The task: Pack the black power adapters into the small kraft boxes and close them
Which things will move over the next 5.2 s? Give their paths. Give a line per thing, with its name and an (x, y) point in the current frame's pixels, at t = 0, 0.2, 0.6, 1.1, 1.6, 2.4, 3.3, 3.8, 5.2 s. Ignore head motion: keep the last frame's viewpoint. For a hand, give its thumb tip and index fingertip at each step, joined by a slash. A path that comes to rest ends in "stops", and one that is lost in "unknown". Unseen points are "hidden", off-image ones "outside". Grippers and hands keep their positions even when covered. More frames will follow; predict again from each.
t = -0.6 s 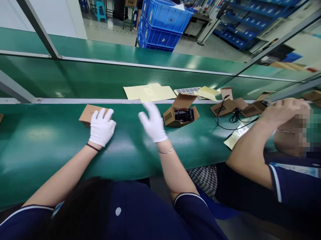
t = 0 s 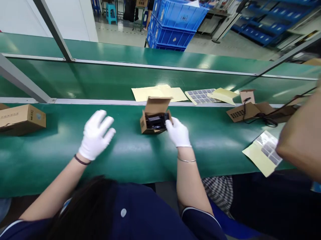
small kraft box: (155, 120) (130, 126) (126, 127) (128, 126) (129, 126) (131, 125) (131, 124) (129, 129) (125, 122)
black power adapter with cable: (156, 121) (134, 131) (131, 132) (134, 131) (142, 124) (130, 135) (131, 130) hidden hidden
left hand: (112, 129)/(113, 119) (128, 134)/(127, 132) (127, 132)/(123, 133) (122, 128)/(123, 128) unknown
right hand: (167, 120)/(166, 118) (145, 129)/(143, 120) (134, 128)/(134, 120) (137, 132)/(142, 130) (141, 122)/(143, 116) (134, 128)/(131, 128) unknown

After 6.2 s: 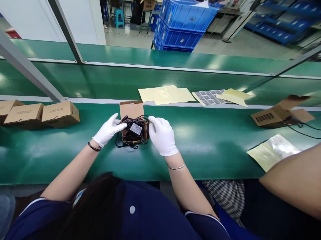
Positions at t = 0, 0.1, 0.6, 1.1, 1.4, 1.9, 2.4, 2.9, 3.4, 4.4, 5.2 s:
small kraft box: (133, 125) (131, 125) (126, 123) (126, 126) (126, 126) (126, 126) (126, 126) (126, 126) (126, 126) (125, 123) (129, 121)
black power adapter with cable: (134, 130) (132, 130) (131, 131) (157, 135) (134, 149) (128, 152) (143, 150) (146, 127) (125, 138) (131, 133) (133, 135)
left hand: (127, 124)/(119, 113) (124, 126)/(116, 113) (121, 125)/(125, 119) (130, 133)/(130, 131) (127, 142)/(126, 143) (128, 137)/(132, 136) (129, 141)/(138, 140) (132, 153)/(136, 153) (126, 149)/(129, 145) (124, 126)/(125, 125) (129, 127)/(131, 128)
right hand: (152, 123)/(148, 119) (145, 123)/(143, 121) (133, 136)/(134, 127) (153, 139)/(151, 126) (146, 141)/(144, 134) (132, 159)/(129, 149) (142, 159)/(143, 144) (144, 128)/(144, 120) (127, 128)/(127, 130) (149, 132)/(137, 125) (137, 126)/(132, 126)

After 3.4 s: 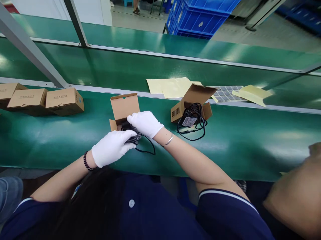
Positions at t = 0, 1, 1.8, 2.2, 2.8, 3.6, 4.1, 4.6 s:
small kraft box: (126, 117) (133, 116) (136, 114) (142, 112) (140, 117) stops
black power adapter with cable: (131, 131) (138, 127) (140, 129) (137, 128) (158, 110) (155, 131) (148, 147) (160, 150)
left hand: (133, 143)/(135, 138) (131, 119)/(131, 118) (136, 120)/(137, 121) (126, 117)/(124, 121) (133, 125)/(135, 122) (127, 112)/(131, 110) (127, 122)/(127, 126) (129, 125)/(129, 127)
right hand: (133, 121)/(133, 123) (157, 127)/(145, 119) (145, 120)/(140, 119) (139, 126)/(137, 127) (151, 106)/(146, 109) (151, 127)/(140, 125) (140, 148)/(136, 150) (164, 139)/(157, 140)

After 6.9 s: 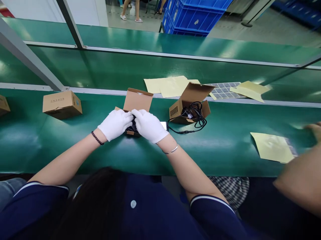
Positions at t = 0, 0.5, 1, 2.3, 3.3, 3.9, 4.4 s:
small kraft box: (134, 116) (134, 115) (142, 116) (139, 122) (118, 120) (57, 108) (52, 112)
black power adapter with cable: (133, 125) (130, 124) (143, 122) hidden hidden hidden hidden
small kraft box: (189, 107) (189, 107) (189, 107) (189, 107) (189, 107) (189, 107) (152, 114)
black power adapter with cable: (191, 117) (191, 117) (191, 117) (191, 117) (191, 117) (177, 120) (148, 130)
left hand: (131, 121)/(131, 120) (126, 133)/(129, 119) (136, 131)/(142, 126) (130, 133)/(131, 128) (136, 129)/(139, 121) (79, 103)/(84, 102) (133, 126)/(139, 119)
right hand: (135, 118)/(132, 116) (131, 124)/(131, 122) (157, 110)/(153, 101) (141, 135)/(142, 127) (137, 124)/(135, 114) (181, 110)/(184, 106) (148, 120)/(148, 112)

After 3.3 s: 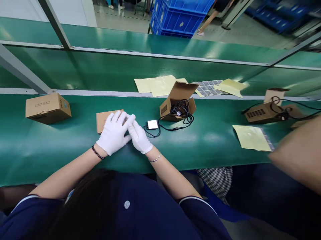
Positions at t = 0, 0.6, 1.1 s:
small kraft box: (109, 121) (44, 113) (38, 117)
small kraft box: (177, 106) (177, 105) (143, 113)
black power adapter with cable: (171, 118) (165, 119) (137, 128)
left hand: (129, 129)/(131, 121) (68, 107)/(73, 105) (125, 127)/(131, 119)
right hand: (129, 125)/(127, 115) (171, 109)/(174, 105) (140, 120)/(139, 112)

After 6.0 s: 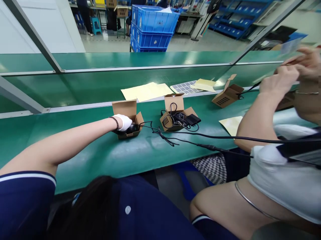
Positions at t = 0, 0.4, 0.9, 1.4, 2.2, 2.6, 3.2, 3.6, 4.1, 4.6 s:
small kraft box: (127, 123) (126, 124) (120, 127) (119, 127) (114, 123) stops
black power adapter with cable: (286, 148) (255, 125) (144, 122) (133, 138) (159, 122) (169, 116) (121, 135) (124, 140) (124, 139) (118, 126)
left hand: (127, 131)/(128, 129) (122, 131)/(121, 129) (113, 132)/(114, 131) (116, 133)/(115, 135) (113, 149)/(112, 151) (114, 136)/(116, 139) (115, 138)/(115, 141) (117, 140)/(122, 137) (121, 140)/(122, 133) (120, 141)/(123, 135)

